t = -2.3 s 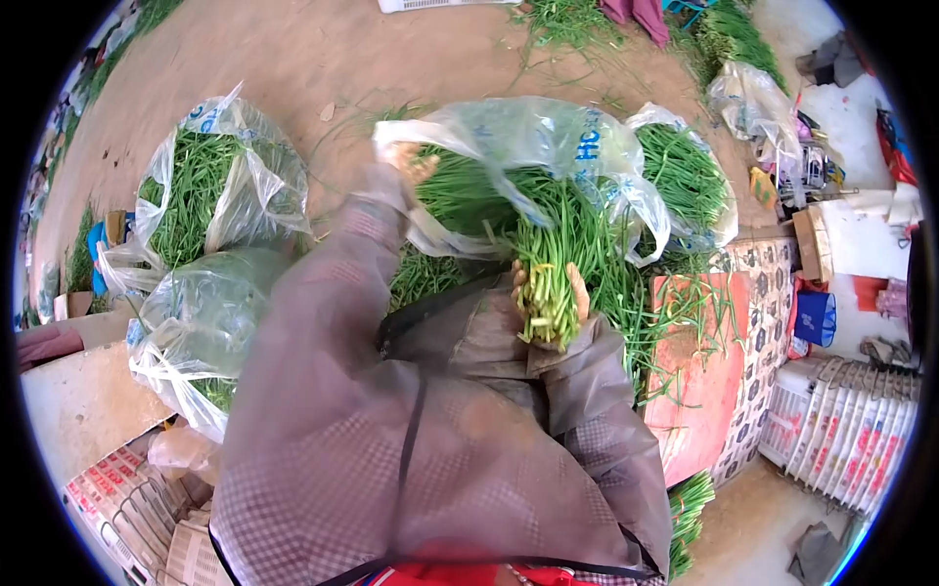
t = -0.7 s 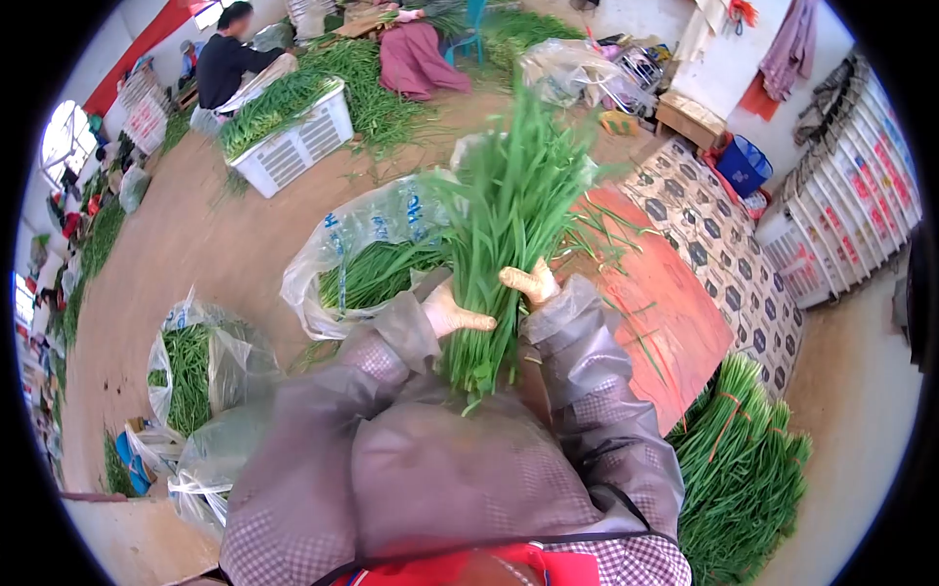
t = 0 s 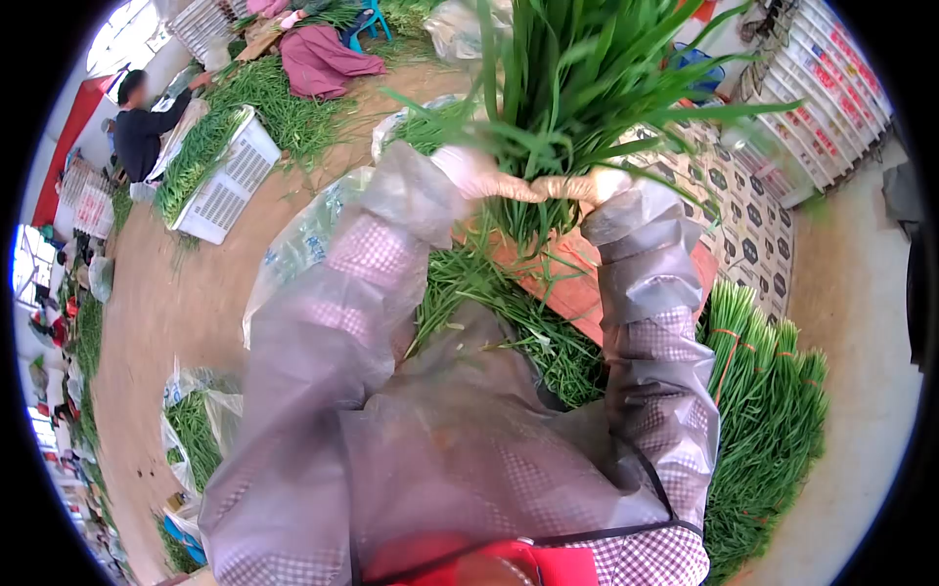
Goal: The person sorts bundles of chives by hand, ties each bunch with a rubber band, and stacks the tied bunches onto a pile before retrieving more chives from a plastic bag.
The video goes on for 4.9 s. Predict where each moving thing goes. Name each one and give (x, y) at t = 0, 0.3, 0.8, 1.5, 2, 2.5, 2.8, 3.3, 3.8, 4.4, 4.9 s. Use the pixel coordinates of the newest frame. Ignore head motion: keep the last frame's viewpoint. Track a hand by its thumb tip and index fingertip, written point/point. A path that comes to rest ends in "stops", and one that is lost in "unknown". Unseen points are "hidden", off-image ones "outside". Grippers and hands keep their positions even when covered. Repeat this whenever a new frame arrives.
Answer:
bunch of green chives: (550, 125) (546, 136) (393, 186) (331, 304) (334, 308) (336, 308) (339, 305) (341, 309) (327, 311) (310, 322) (303, 326)
left hand: (534, 205)/(533, 162) (531, 186)/(533, 175) (399, 191)/(411, 165) (301, 273)/(307, 261) (276, 287)/(279, 288) (279, 297)/(287, 293) (282, 299)/(292, 293) (277, 298)/(284, 294) (263, 297)/(268, 297) (236, 309)/(237, 294) (234, 311)/(234, 296)
right hand: (538, 188)/(540, 143) (517, 186)/(525, 138) (401, 220)/(385, 181) (368, 325)/(364, 309) (496, 264)/(485, 272) (440, 254)/(428, 256) (423, 337)/(413, 328) (393, 312)/(393, 302) (377, 331)/(378, 313) (402, 321)/(403, 311) (494, 328)/(492, 332)

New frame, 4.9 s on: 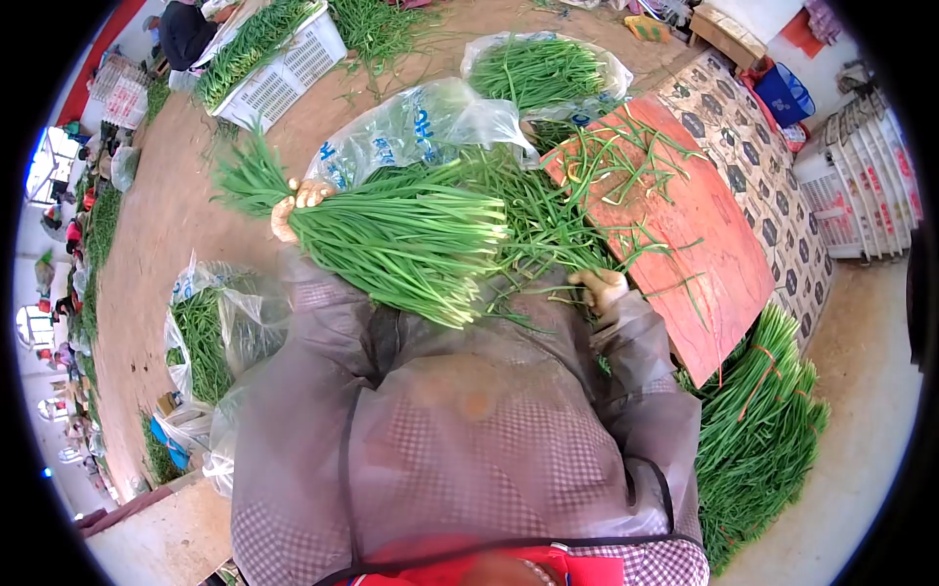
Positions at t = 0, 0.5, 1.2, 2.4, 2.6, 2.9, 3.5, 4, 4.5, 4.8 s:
bunch of green chives: (374, 234) (369, 241) (365, 234) (386, 225) (381, 229) (378, 222) (382, 206) (384, 209) (386, 197) (364, 181)
left hand: (289, 204)/(293, 186) (277, 210)/(283, 190) (278, 202)/(283, 182) (307, 190)/(311, 182) (310, 191)/(315, 182) (298, 191)/(306, 182) (297, 183)/(307, 178) (308, 185)/(319, 181) (315, 176)/(319, 175) (284, 179)/(291, 176)
right hand: (576, 282)/(570, 285) (549, 239)/(542, 242) (542, 295)/(535, 309) (485, 266)/(485, 227) (507, 251)/(509, 257) (579, 293)/(588, 264) (520, 249)/(513, 248) (492, 218)/(485, 223) (586, 230)/(577, 232) (574, 289)/(591, 262)

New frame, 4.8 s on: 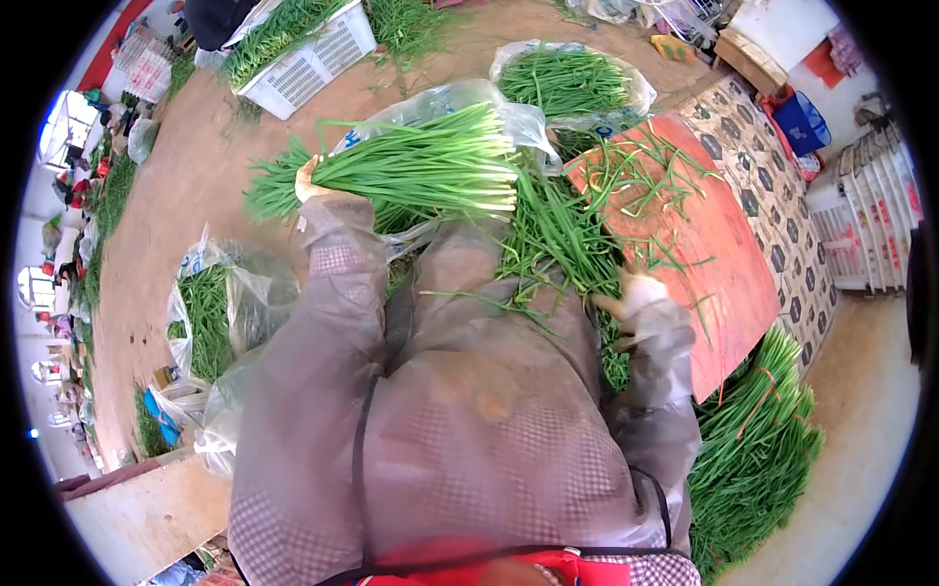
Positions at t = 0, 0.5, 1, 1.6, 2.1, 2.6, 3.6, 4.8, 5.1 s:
bunch of green chives: (390, 170) (424, 164) (386, 179) (400, 193) (404, 194) (410, 207) (377, 226) (290, 258) (291, 264)
left hand: (311, 160)/(318, 158) (323, 157)/(333, 149) (285, 174)/(291, 154) (290, 167)/(302, 146) (300, 159)/(314, 134) (311, 162)/(324, 138) (278, 178)/(284, 155) (176, 277)/(164, 266) (172, 294)/(162, 291)
right hand: (590, 293)/(607, 268) (487, 224)/(482, 232) (601, 311)/(615, 266) (566, 237)/(556, 239) (573, 227)/(556, 227) (515, 223)/(503, 220) (528, 281)/(514, 253) (478, 289)/(467, 262) (578, 295)/(575, 276)

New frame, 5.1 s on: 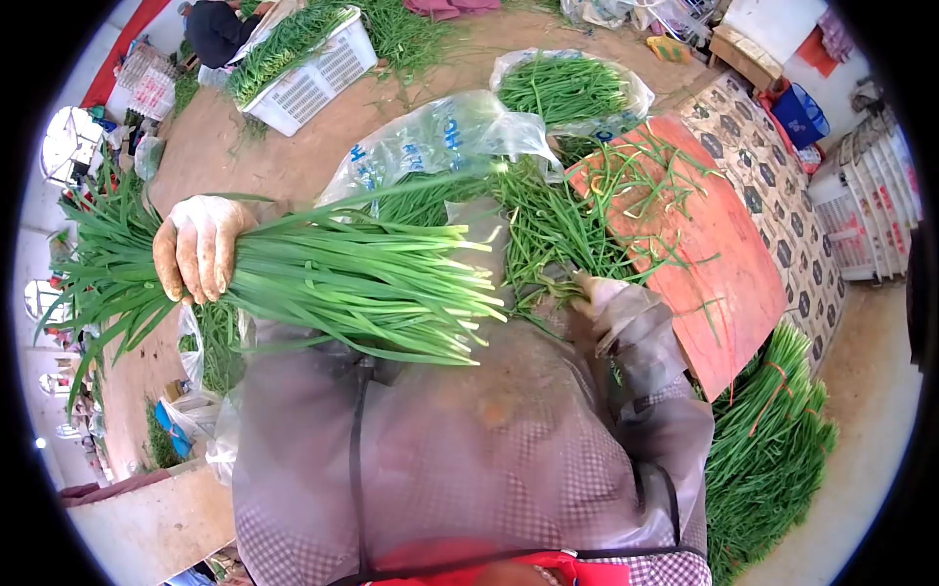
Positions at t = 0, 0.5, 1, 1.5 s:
bunch of green chives: (301, 271) (303, 277) (322, 266) (329, 246)
left hand: (185, 300)/(176, 296) (185, 300)/(178, 302) (215, 280)/(211, 274) (223, 253)/(216, 232)
right hand: (584, 298)/(581, 279) (496, 272)/(484, 213) (574, 269)/(563, 270) (508, 319)/(511, 306)

